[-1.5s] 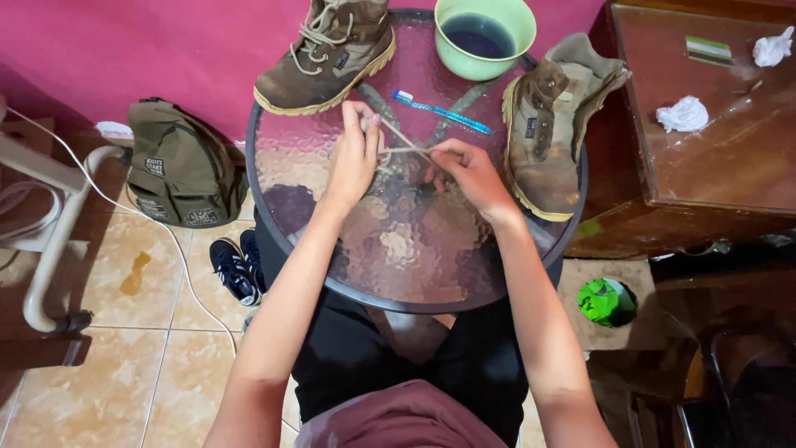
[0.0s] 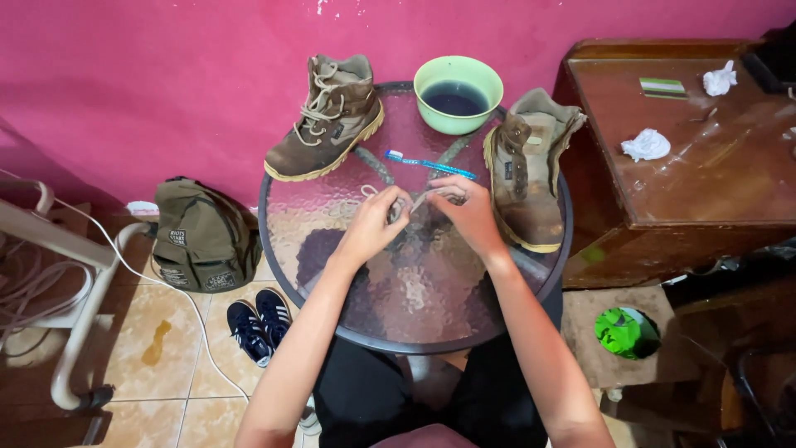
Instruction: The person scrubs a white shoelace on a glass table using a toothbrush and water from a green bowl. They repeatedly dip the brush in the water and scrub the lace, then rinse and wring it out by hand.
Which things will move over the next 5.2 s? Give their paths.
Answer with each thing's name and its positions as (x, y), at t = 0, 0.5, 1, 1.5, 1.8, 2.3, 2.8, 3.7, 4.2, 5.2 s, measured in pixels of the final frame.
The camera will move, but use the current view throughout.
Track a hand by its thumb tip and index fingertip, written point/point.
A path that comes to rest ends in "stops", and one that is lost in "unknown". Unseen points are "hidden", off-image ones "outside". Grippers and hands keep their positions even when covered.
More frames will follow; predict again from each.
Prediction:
off-white shoelace: (413, 202) (408, 203) (408, 204) (408, 192) (413, 192) (414, 190) (415, 193) (432, 168) (420, 195) (426, 181)
left hand: (412, 211)/(413, 205) (395, 208)/(396, 208) (404, 205)/(410, 205) (409, 198)/(409, 205) (410, 199)/(413, 204) (413, 203)/(414, 203) (411, 207)/(407, 207) (378, 188)/(375, 181) (409, 208)/(409, 195) (312, 166)/(320, 168)
right hand: (424, 197)/(428, 178) (422, 199)/(418, 191) (418, 199)/(414, 192) (433, 188)/(419, 173) (419, 193)/(411, 192) (419, 194)/(411, 192) (415, 201)/(416, 191) (538, 159)/(538, 159) (434, 184)/(435, 184) (552, 165)/(550, 165)

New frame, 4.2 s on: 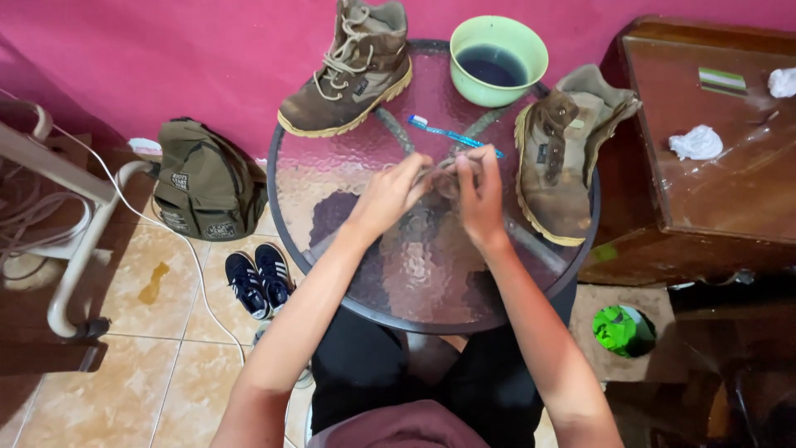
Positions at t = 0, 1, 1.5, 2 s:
off-white shoelace: (444, 168) (454, 153) (436, 166) (442, 177)
left hand: (430, 181)/(433, 166) (334, 121)/(341, 124) (431, 165)/(437, 150) (434, 168)/(437, 154)
right hand: (462, 158)/(462, 158) (593, 152)/(591, 153) (443, 164)/(444, 162) (449, 160)/(451, 160)

